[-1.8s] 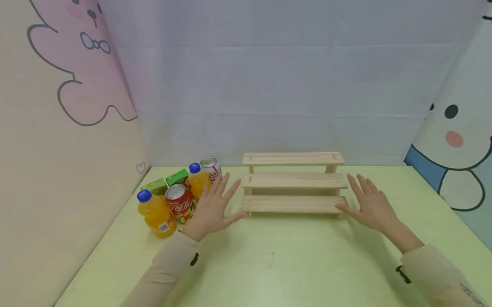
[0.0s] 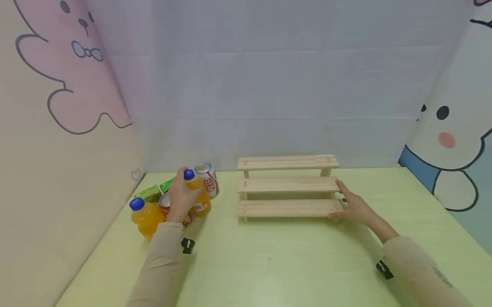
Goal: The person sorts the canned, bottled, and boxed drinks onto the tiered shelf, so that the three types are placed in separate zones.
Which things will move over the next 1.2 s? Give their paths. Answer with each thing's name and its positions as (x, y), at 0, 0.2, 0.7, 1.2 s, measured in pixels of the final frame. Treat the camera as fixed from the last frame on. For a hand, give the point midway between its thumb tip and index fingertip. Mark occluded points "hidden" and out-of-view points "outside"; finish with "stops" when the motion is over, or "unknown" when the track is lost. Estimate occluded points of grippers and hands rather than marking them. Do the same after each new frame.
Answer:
orange juice bottle with blue cap: (197, 193) (197, 193) (200, 182) (210, 175)
left hand: (194, 178) (193, 178) (197, 169) (205, 158)

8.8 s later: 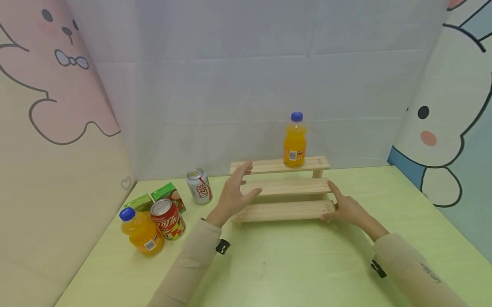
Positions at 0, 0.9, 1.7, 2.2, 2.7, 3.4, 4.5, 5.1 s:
left hand: (255, 175) (226, 193) (194, 203) (168, 202) (140, 199) (131, 215) (132, 220) (139, 215)

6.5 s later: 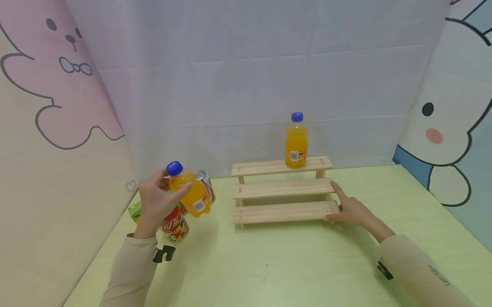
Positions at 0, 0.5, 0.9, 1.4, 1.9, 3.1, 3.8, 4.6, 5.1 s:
orange juice bottle with blue cap: (190, 190) (209, 181) (221, 178) (232, 173) (241, 166) (251, 149) stops
left hand: (183, 177) (204, 168) (217, 164) (228, 159) (238, 152) (249, 135) (253, 132) (246, 140) (243, 153)
right hand: (327, 199) (327, 199) (327, 199) (327, 199) (327, 200) (326, 199) (327, 199) (327, 199) (330, 186)

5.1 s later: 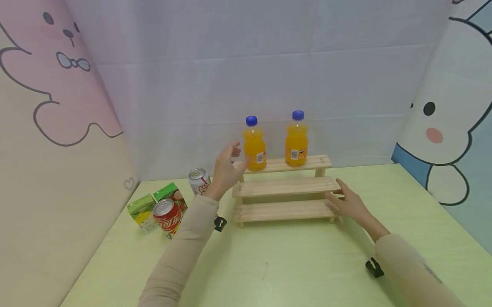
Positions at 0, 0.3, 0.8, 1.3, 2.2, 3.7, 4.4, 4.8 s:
left hand: (243, 151) (241, 162) (234, 175) (226, 184) (198, 198) (164, 207) (166, 211) (167, 210)

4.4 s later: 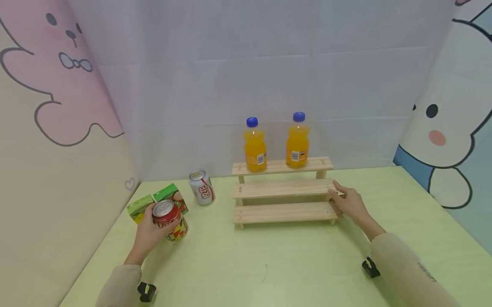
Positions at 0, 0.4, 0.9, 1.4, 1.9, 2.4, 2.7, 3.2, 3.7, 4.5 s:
red cola can: (170, 220) (171, 220) (174, 217) (177, 210) (186, 204) (198, 197) (207, 192) (220, 189) (233, 185) (258, 181)
left hand: (166, 212) (166, 211) (171, 209) (177, 204) (186, 199) (197, 192) (207, 187) (220, 183) (233, 180) (259, 174)

